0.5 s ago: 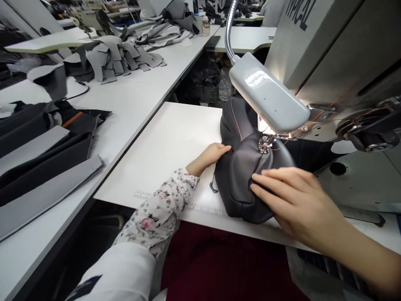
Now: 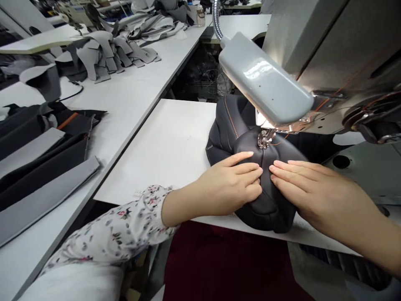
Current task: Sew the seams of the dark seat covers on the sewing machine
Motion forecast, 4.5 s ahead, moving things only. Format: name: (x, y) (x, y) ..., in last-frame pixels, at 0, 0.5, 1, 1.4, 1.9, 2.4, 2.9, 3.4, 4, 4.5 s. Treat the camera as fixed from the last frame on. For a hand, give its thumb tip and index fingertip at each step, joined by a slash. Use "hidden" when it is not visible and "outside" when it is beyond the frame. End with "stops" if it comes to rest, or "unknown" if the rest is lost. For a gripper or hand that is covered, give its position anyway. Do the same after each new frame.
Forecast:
dark seat cover with orange stripe: (257, 155) (256, 151) (260, 165) (261, 163) (266, 159) (254, 142) (262, 159) (256, 152) (260, 153) (263, 155)
left hand: (249, 190)/(255, 197) (241, 176)/(251, 182) (247, 158)/(258, 165) (246, 151)/(257, 156) (272, 181)/(302, 174) (281, 169)/(298, 149) (249, 182)/(252, 191) (254, 189)/(246, 190) (244, 188)/(262, 183) (242, 176)/(256, 181)
right hand: (296, 187)/(272, 181) (296, 178)/(272, 171) (289, 160)/(274, 156) (302, 196)/(290, 196) (317, 207)/(300, 206) (280, 178)/(283, 158) (271, 205)/(259, 210) (267, 200)/(259, 191) (263, 210)/(254, 195) (262, 195)/(258, 178)

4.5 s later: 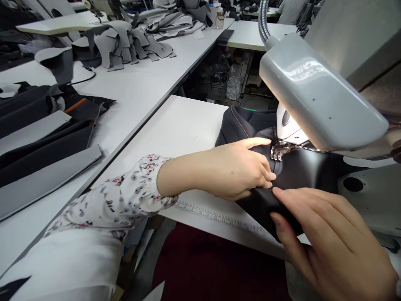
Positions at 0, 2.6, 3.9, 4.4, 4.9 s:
dark seat cover with orange stripe: (279, 169) hidden (307, 200) (281, 178) (282, 178)

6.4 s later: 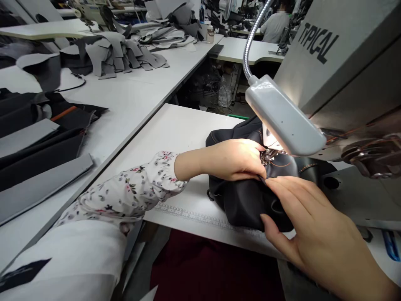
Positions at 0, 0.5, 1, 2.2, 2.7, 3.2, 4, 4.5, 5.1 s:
dark seat cover with orange stripe: (263, 184) (259, 184) (259, 183) (257, 160) (245, 157) (240, 156) (237, 149) (236, 151) (241, 156)
left hand: (259, 176)/(261, 181) (260, 178)/(263, 182) (264, 179)/(263, 179) (273, 179)/(266, 180) (250, 175)/(263, 181) (259, 181)/(262, 177) (261, 185)/(263, 182) (268, 180)/(268, 176) (215, 176)/(215, 155)
right hand: (262, 208)/(264, 179) (275, 201)/(266, 180) (275, 196)/(267, 175) unknown

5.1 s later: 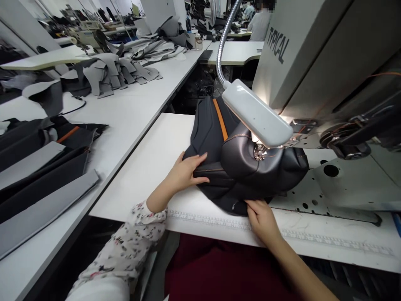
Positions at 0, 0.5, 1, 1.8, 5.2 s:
dark seat cover with orange stripe: (238, 155) (238, 165) (239, 164) (235, 156) (229, 148)
left hand: (215, 177)/(213, 157) (268, 262)/(252, 192) (312, 260)/(265, 181) (291, 219)/(266, 177) (263, 175)/(275, 169)
right hand: (246, 201)/(242, 198) (266, 227)/(258, 213) unknown

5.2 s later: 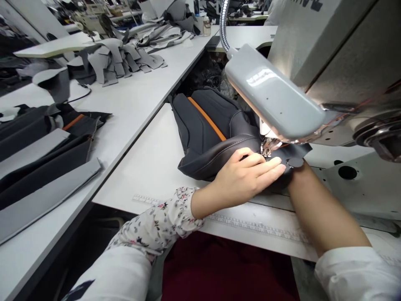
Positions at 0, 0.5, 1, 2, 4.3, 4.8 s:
dark seat cover with orange stripe: (232, 142) (234, 149) (239, 164) (242, 159) (237, 159) (227, 162)
left hand: (269, 173)/(283, 168) (203, 168)/(199, 170) (197, 142)/(189, 155) (268, 221)/(259, 178) unknown

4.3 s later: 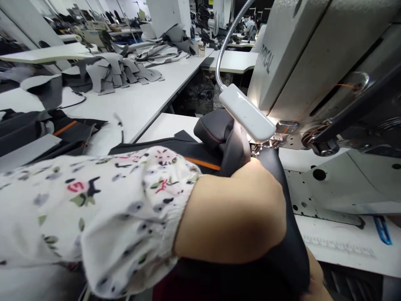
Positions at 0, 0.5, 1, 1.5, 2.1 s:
dark seat cover with orange stripe: (229, 163) (220, 166) (210, 169) (212, 165) (216, 175)

